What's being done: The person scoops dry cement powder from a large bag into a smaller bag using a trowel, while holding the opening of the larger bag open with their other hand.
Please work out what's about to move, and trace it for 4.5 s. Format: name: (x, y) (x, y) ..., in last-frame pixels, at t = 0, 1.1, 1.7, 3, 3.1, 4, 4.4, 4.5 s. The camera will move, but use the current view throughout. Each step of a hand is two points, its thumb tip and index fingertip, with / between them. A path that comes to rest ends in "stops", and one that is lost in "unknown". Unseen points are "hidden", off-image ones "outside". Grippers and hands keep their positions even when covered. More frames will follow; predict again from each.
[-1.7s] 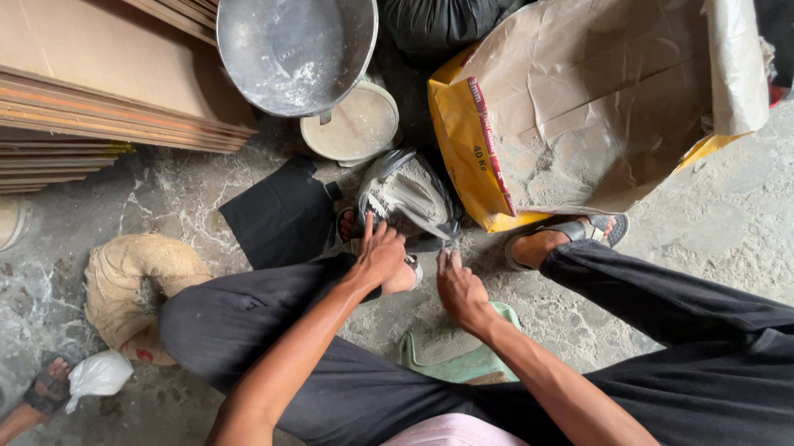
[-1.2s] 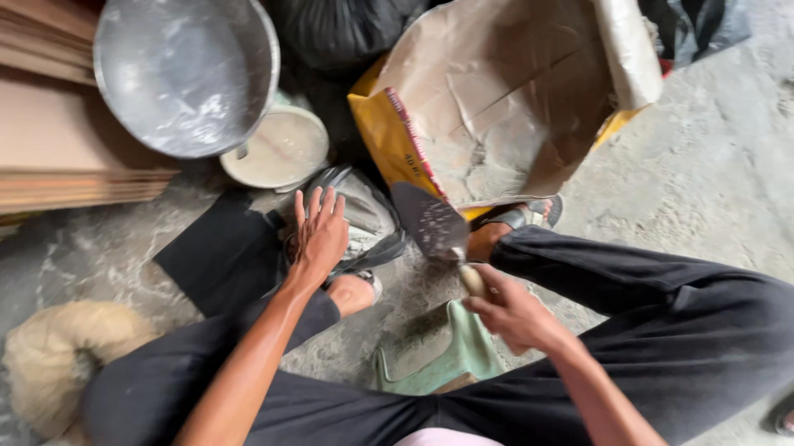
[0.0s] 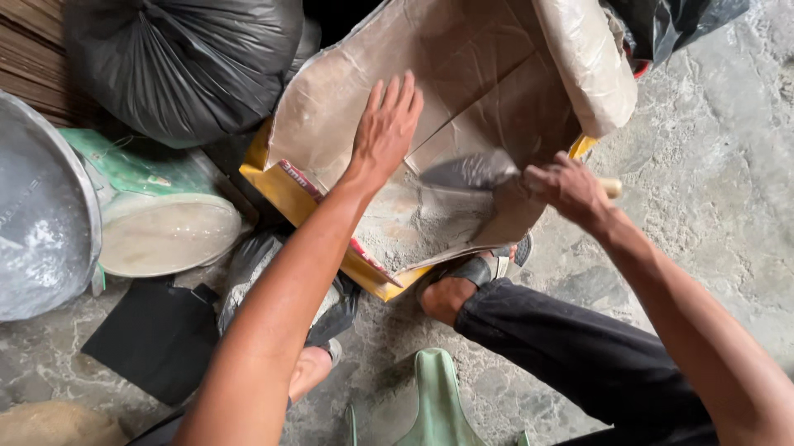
metal trowel with wooden handle: (502, 175) (540, 162) (528, 187) (456, 229) (451, 233) (429, 223) (476, 216) (491, 232)
large yellow paper cement bag: (444, 134) (441, 143) (440, 148) (451, 147) (453, 146) (456, 146) (440, 142) (437, 146)
left hand: (407, 111)/(413, 92) (444, 144)/(450, 143) (441, 145)/(453, 140) (422, 261)/(386, 234) (412, 262)/(378, 235) (387, 295)/(364, 265) (402, 341)/(397, 306) (373, 367)/(369, 335)
right hand: (535, 192)/(533, 179) (567, 159)/(566, 158) (555, 186)/(552, 185) (475, 242)/(476, 236) (469, 246)/(471, 241) (459, 234)/(465, 234) (509, 230)/(501, 211) (535, 264)/(531, 257)

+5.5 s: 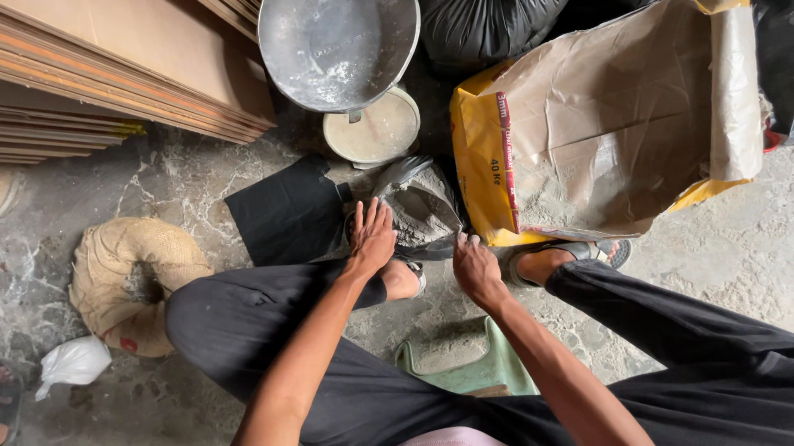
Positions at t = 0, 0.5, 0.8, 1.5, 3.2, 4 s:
metal trowel with wooden handle: (444, 221) (441, 230) (452, 237) (602, 179) (608, 182) (546, 219)
large yellow paper cement bag: (602, 130) (602, 130) (602, 130) (608, 140) (599, 150) (614, 144)
left hand: (395, 233)/(389, 210) (384, 236)/(386, 212) (397, 233)/(403, 206) (519, 177)/(521, 167) (524, 233)/(532, 233) (523, 231)/(523, 220)
right hand: (461, 260)/(464, 237) (456, 276)/(455, 255) (463, 285)/(464, 261) (616, 222)/(624, 211) (632, 209)/(629, 197) (565, 233)/(558, 225)

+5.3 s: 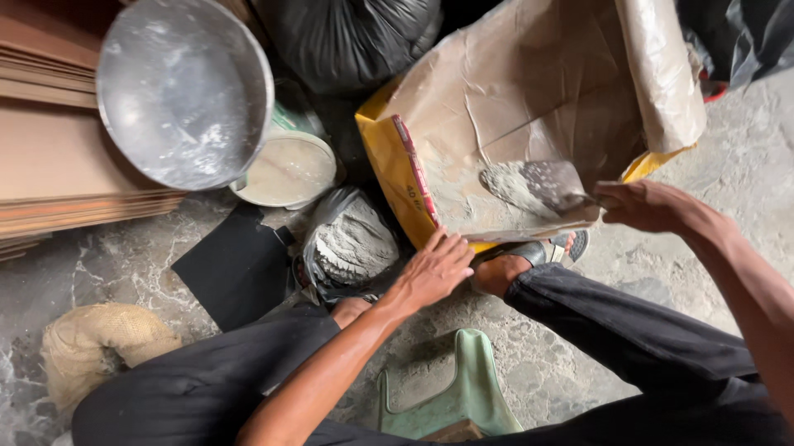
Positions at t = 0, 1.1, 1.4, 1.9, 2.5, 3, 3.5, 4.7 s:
metal trowel with wooden handle: (561, 195) (371, 256) (375, 269) (477, 274) (508, 169) (486, 179) (472, 190) (557, 185)
large yellow paper cement bag: (527, 126) (515, 128) (515, 128) (515, 128) (538, 126) (537, 128) (540, 126) (600, 151)
left hand: (470, 269)/(472, 248) (325, 283)/(314, 267) (325, 284)/(315, 268) (394, 243)/(388, 222) (424, 213)/(418, 196) (426, 216)/(418, 195) (421, 217)/(414, 204) (514, 129)/(520, 128)
right hand: (603, 213)/(591, 185) (392, 293)/(385, 265) (397, 317)/(394, 286) (491, 335)/(505, 320) (539, 198)/(539, 186) (517, 196)/(512, 186) (504, 202)/(498, 194) (581, 216)/(584, 205)

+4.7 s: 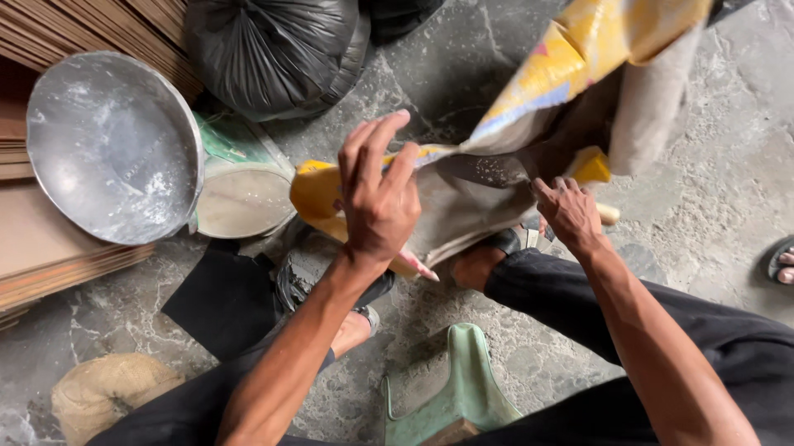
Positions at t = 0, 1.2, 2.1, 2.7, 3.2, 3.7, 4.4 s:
metal trowel with wooden handle: (511, 175) (592, 169) (566, 150) (566, 148) (567, 161) (541, 176) (493, 197)
large yellow paper cement bag: (509, 155) (472, 120) (461, 132) (456, 130) (464, 133) (461, 135) (470, 133)
left hand: (408, 150)/(417, 147) (396, 48)/(377, 15) (496, 244)/(499, 229) (503, 243)/(499, 233) (434, 243)/(425, 211) (415, 243)/(408, 215) (418, 243)/(389, 236)
right hand: (540, 202)/(542, 191) (629, 183)/(625, 176) (610, 160)/(601, 161) (603, 137)/(597, 138) (594, 156)/(596, 159) (573, 168)/(573, 179) (518, 205)/(517, 201)

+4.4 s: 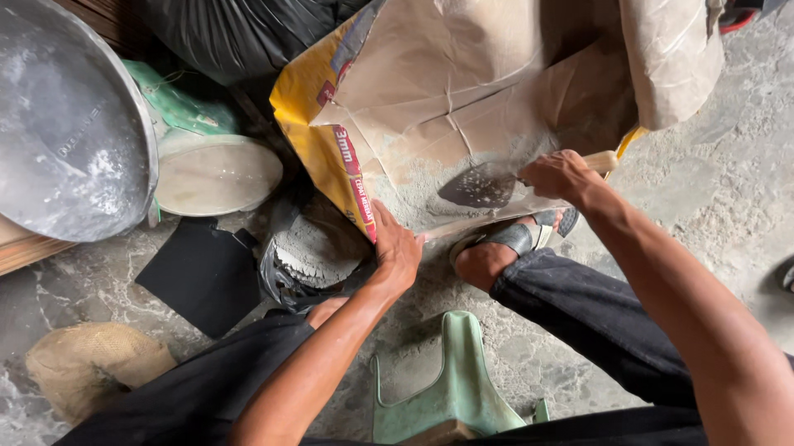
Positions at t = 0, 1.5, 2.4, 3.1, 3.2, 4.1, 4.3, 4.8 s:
metal trowel with wooden handle: (506, 183) (546, 197) (330, 301) (541, 182) (520, 161) (442, 169) (446, 186) (504, 162)
left hand: (421, 239)/(388, 228) (421, 328)/(410, 291) (273, 324)/(247, 297) (429, 221)/(428, 211) (423, 220)/(415, 213) (406, 238)/(365, 208) (407, 240)/(366, 207) (432, 253)/(433, 223)
right hand: (534, 194)/(533, 190) (606, 233)/(582, 195) (363, 342)/(359, 318) (586, 205)/(573, 181) (560, 190)/(553, 168) (476, 181)/(474, 176) (481, 189)/(477, 185) (546, 181)/(537, 168)

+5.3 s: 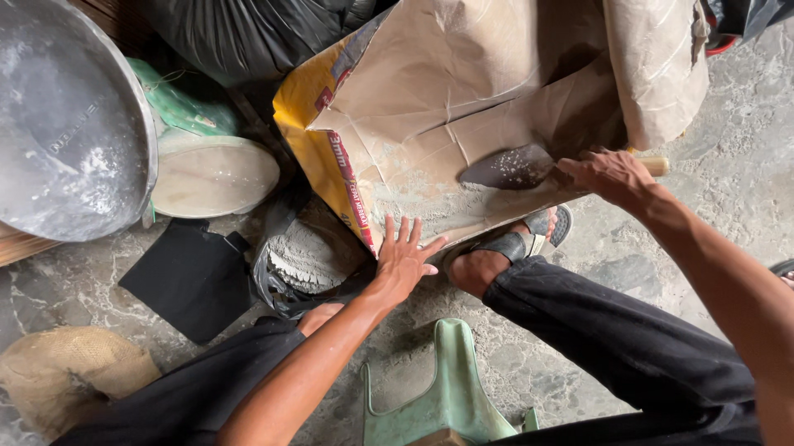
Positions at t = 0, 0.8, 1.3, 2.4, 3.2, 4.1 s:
metal trowel with wooden handle: (537, 168) (497, 194) (456, 209) (441, 179) (527, 210) (362, 323)
large yellow paper cement bag: (484, 118) (484, 118) (494, 121) (502, 114) (483, 129) (483, 129)
left hand: (436, 268)/(448, 234) (434, 275)/(426, 219) (413, 264)/(412, 234) (405, 263)/(407, 233) (418, 321)/(420, 294) (261, 321)/(246, 297)
right hand: (585, 171)/(576, 172) (533, 204)/(523, 196) (481, 223)/(472, 214) (478, 189)/(457, 175) (575, 247)/(569, 224) (390, 373)/(391, 353)

